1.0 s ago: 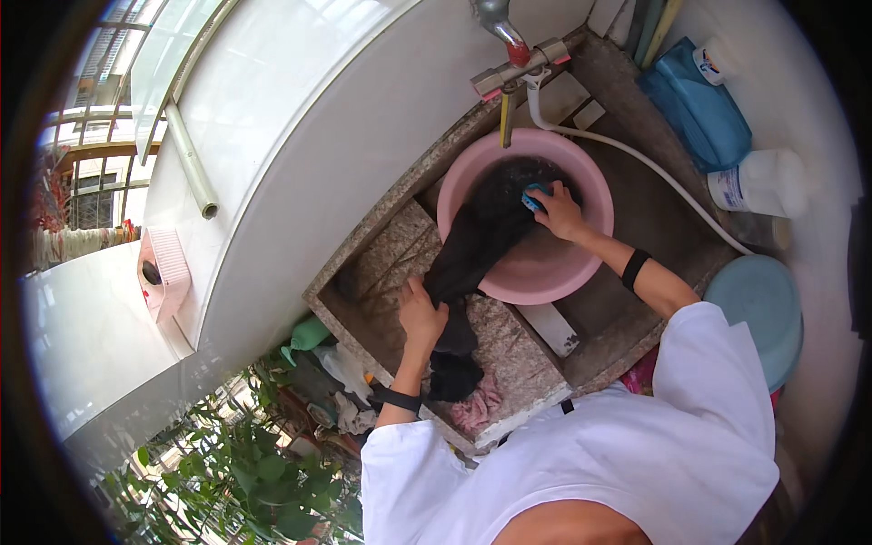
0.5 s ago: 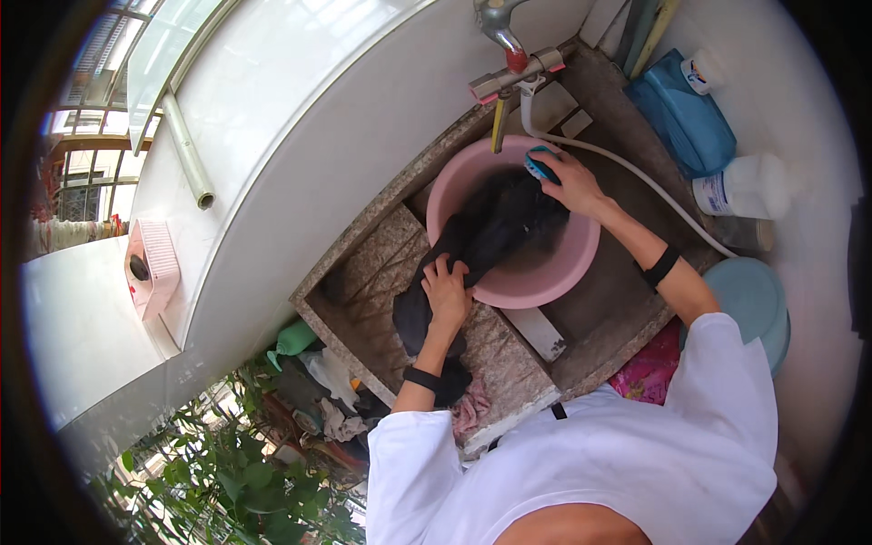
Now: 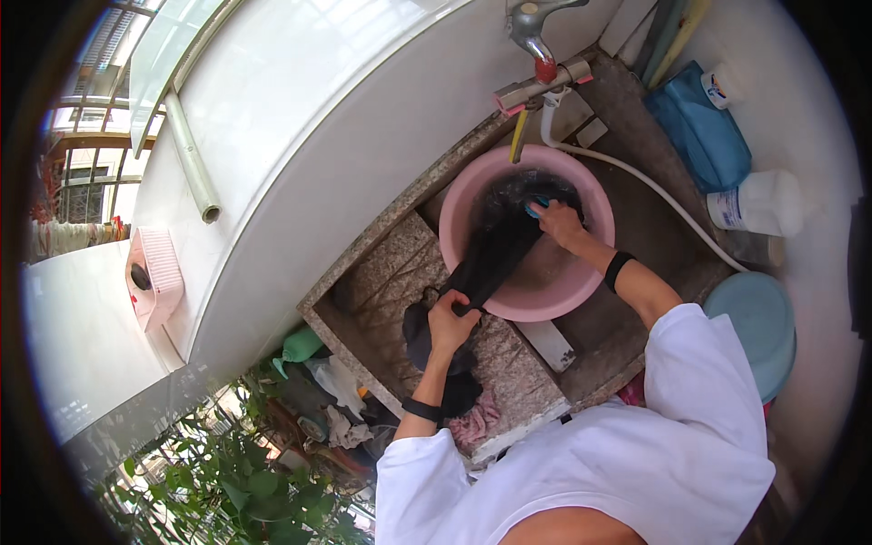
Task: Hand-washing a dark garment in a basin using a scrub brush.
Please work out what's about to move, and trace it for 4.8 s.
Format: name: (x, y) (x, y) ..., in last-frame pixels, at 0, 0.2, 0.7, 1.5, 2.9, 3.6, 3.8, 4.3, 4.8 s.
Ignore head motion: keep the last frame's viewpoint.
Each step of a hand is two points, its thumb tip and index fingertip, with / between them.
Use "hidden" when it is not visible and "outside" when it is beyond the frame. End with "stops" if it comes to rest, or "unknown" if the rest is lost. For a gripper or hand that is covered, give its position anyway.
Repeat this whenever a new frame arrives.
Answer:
dark wet garment: (488, 262) (477, 271) (492, 270) (482, 299) (488, 280) (497, 248) (492, 265) (465, 282) (471, 297)
blue scrub brush: (537, 207) (495, 256) (556, 224) (473, 263) (501, 235) (548, 210) (510, 255) (484, 276) (475, 264)
left hand: (475, 310)/(463, 302) (474, 304)/(465, 292) (479, 307)/(476, 290) (450, 274)/(455, 274) (465, 323)/(464, 316) (512, 285)/(502, 246) (489, 281)/(478, 257) (445, 326)/(441, 304) (455, 343)/(458, 311)
right hand: (542, 227)/(528, 211) (516, 263)/(504, 241) (548, 224)/(541, 203) (495, 269)/(476, 251) (508, 255)/(495, 230) (539, 207)/(541, 185) (518, 264)/(512, 235) (503, 278)/(489, 253) (492, 271)/(479, 248)

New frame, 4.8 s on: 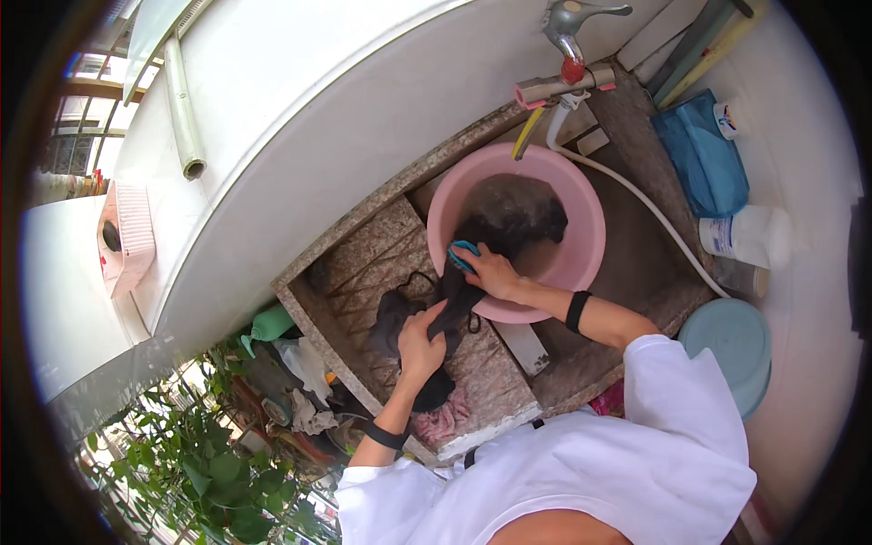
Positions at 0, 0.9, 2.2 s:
blue scrub brush: (462, 256) (530, 200) (568, 203)
left hand: (436, 335)/(442, 302) (430, 354)/(440, 316) (429, 344)/(400, 302)
right hand: (479, 266)/(468, 241) (536, 212)/(533, 190) (566, 217)/(575, 192)

